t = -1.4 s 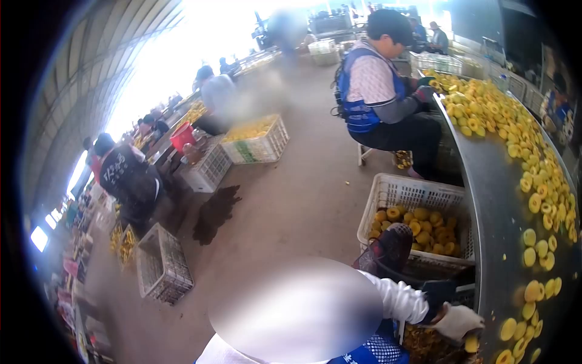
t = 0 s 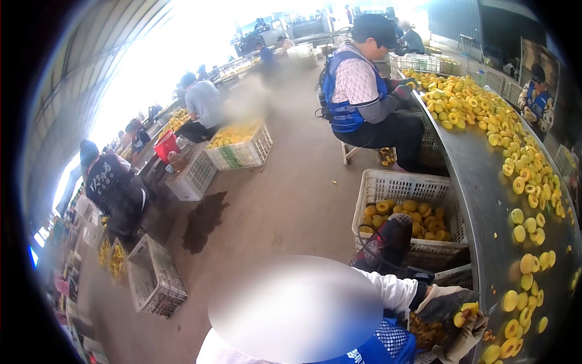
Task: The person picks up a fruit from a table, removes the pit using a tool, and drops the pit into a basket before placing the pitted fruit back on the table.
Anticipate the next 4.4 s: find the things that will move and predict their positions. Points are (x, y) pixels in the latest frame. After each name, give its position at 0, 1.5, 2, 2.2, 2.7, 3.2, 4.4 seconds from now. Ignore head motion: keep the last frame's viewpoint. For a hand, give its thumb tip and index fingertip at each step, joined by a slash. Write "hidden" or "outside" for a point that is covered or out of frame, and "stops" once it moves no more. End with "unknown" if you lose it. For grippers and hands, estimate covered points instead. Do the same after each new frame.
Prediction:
metal pitting knife: hidden (481, 309) (468, 312) (466, 311) (455, 318) (457, 327) (467, 339)
yellow peach half: (466, 314) (469, 281) (477, 303) (477, 303) (469, 311) (460, 317) hidden
left hand: (439, 324)/(471, 308) (470, 275)/(478, 272) (479, 314)/(488, 303) (478, 314)/(485, 305) (461, 320)/(485, 309) (451, 323)/(475, 315) (504, 311)/(517, 302)
right hand: (475, 312)/(475, 310) (466, 320)/(470, 313) (464, 317)/(461, 323) (461, 317)/(458, 322) (452, 323)/(449, 328) (450, 332)/(442, 333) (459, 343)/(452, 344)

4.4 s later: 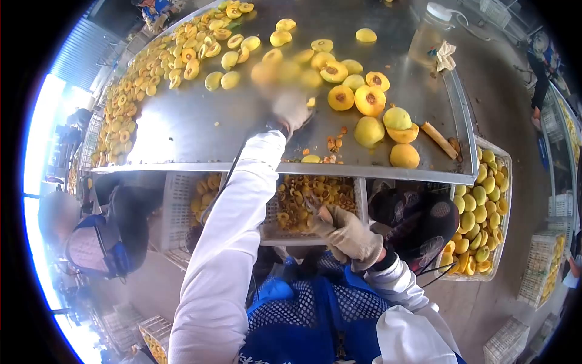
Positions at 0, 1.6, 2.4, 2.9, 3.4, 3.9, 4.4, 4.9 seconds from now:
metal pitting knife: (314, 204) (269, 222) (339, 212) (357, 202) (278, 199) (272, 205) hidden hidden
yellow peach half: (310, 102) (271, 198) hidden hidden hidden hidden hidden hidden
greenish yellow peach half: (368, 131) (368, 131) (368, 131) (306, 131) (253, 190) (234, 217) (232, 215) (255, 197)
left hand: (313, 110)/(308, 89) (264, 209)/(263, 184) (342, 133)/(345, 118) (300, 124)/(312, 111) (265, 207)/(240, 183) (227, 229)/(230, 208) (236, 239)/(214, 208) (258, 220)/(235, 196)
right hand: (313, 221)/(317, 225) (275, 238)/(275, 251) (334, 225)/(339, 223) (342, 217)/(345, 222) (271, 220)/(279, 217) (262, 230)/(268, 215) (264, 188)/(265, 164) (251, 190)/(252, 164)

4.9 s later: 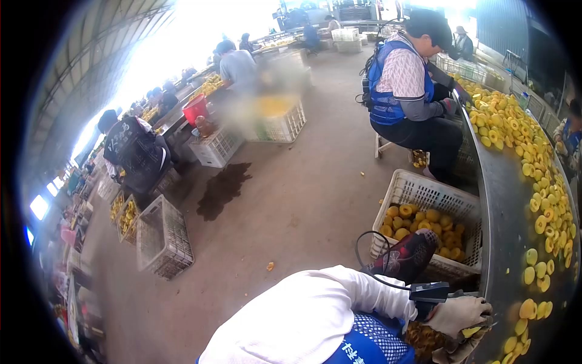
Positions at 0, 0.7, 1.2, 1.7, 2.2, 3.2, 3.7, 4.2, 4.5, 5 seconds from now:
metal pitting knife: hidden hidden (469, 333) (465, 335) (454, 339) (439, 332) (433, 334) (432, 339) stops
greenish yellow peach half: (471, 332) (474, 333) (470, 298) (465, 318) (456, 325) (445, 325) (442, 327) stops
left hand: (458, 336)/(479, 320) (458, 345)/(485, 317) (480, 273)/(488, 294) (452, 337)/(470, 325) (448, 342)/(466, 328) (434, 337)/(458, 328) (432, 336)/(453, 334) stops
right hand: (476, 329)/(485, 322) (470, 336)/(484, 330) (465, 338)/(452, 339) (457, 335)/(448, 335) (449, 340)/(444, 342) (433, 337)/(432, 337) (424, 340)/(422, 336) (426, 338)/(422, 341) stops

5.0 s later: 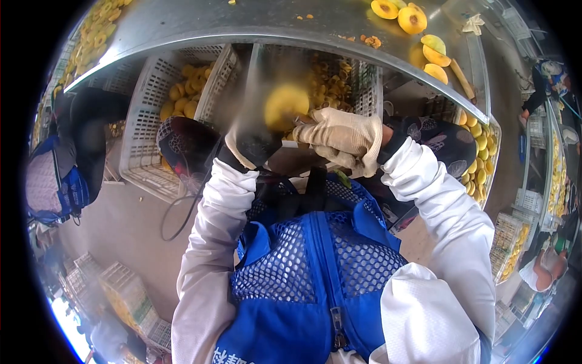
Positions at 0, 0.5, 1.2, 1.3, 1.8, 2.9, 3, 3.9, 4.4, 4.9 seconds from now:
metal pitting knife: (303, 120) (301, 123) (308, 102) hidden hidden hidden hidden (297, 90) (312, 101) (317, 106)
greenish yellow peach half: (286, 106) (287, 109) (289, 96) (290, 97) (260, 97) hidden hidden hidden hidden hidden
yellow peach half with red pit: (384, 9) (384, 9) (384, 9) (384, 9) (384, 9) (383, 16) (384, 7) (283, 78) (293, 89) (301, 80)
left hand: (299, 123)/(299, 89) (312, 129)/(293, 83) (302, 100)/(305, 88) (302, 102)/(301, 89) (266, 113)/(255, 81) (372, 15)/(368, 13) (372, 10)/(369, 9) (306, 88)/(283, 49) (299, 101)/(304, 61) (314, 88)/(300, 44)
right hand: (301, 136)/(298, 143) (306, 138)/(303, 148) (321, 114)/(319, 105) (320, 107)/(318, 100) (302, 97)/(300, 92) (409, 100)/(409, 103) (406, 100)/(407, 100) (303, 107)/(320, 97) (310, 119)/(315, 103) (335, 100)/(319, 118)

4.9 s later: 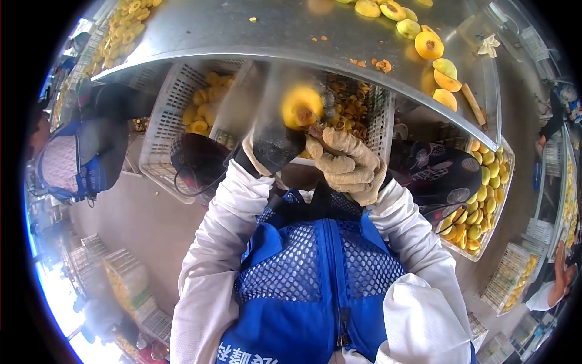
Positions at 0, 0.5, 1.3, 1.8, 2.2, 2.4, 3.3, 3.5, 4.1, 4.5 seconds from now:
metal pitting knife: (316, 132) (363, 117) (412, 117) (328, 106) (310, 116) (307, 123) (308, 131) (309, 132) (327, 106) (386, 129)
large orange peach half: (428, 45) (428, 45) (392, 48) (308, 96) (302, 102) (301, 110) (302, 113) (301, 105) (239, 94) hidden
left hand: (315, 114)/(304, 71) (212, 41)/(210, 33) (397, 40)/(399, 36) (315, 108)/(314, 82) (313, 119)/(294, 77) (315, 127)/(296, 84) (319, 135)/(310, 89) (297, 102)/(308, 78) (241, 100)/(227, 80) (257, 23)/(253, 11)
right hand: (332, 127)/(316, 144) (364, 137)/(357, 147) (407, 133)/(400, 137) (329, 124)/(335, 118) (308, 130)/(320, 129) (307, 140)/(322, 137) (309, 141)/(306, 156) (317, 130)/(305, 151) (326, 130)/(319, 138) (383, 147)/(377, 156)

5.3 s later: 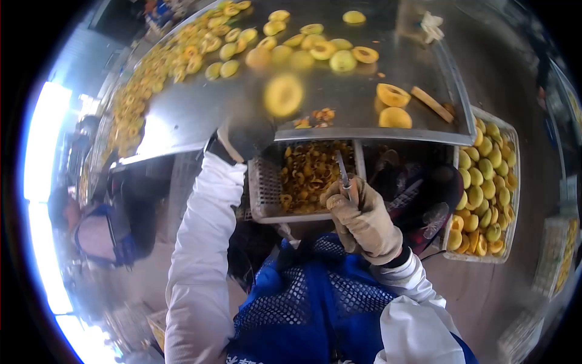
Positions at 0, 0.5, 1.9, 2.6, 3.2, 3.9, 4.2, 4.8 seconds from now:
metal pitting knife: (344, 177) (244, 183) (247, 182) (250, 189) (263, 200) (275, 201) (258, 205) (279, 193)
pale green peach half: (283, 95) (230, 179) (224, 185) (243, 183) (249, 193) (264, 194) (264, 185) hidden
left hand: (285, 93)/(286, 83) (251, 187)/(215, 160) (225, 203)/(215, 172) (250, 189)/(237, 171) (246, 199)/(246, 173) (260, 202)/(263, 178) (265, 193)/(258, 166) (188, 160)/(187, 152)
right hand: (328, 196)/(329, 197) (244, 198)/(263, 189) (242, 179)/(248, 182) (253, 203)/(269, 190) (262, 216)/(271, 202) (280, 213)/(283, 204) (261, 209)/(264, 222) (281, 211)/(290, 215)

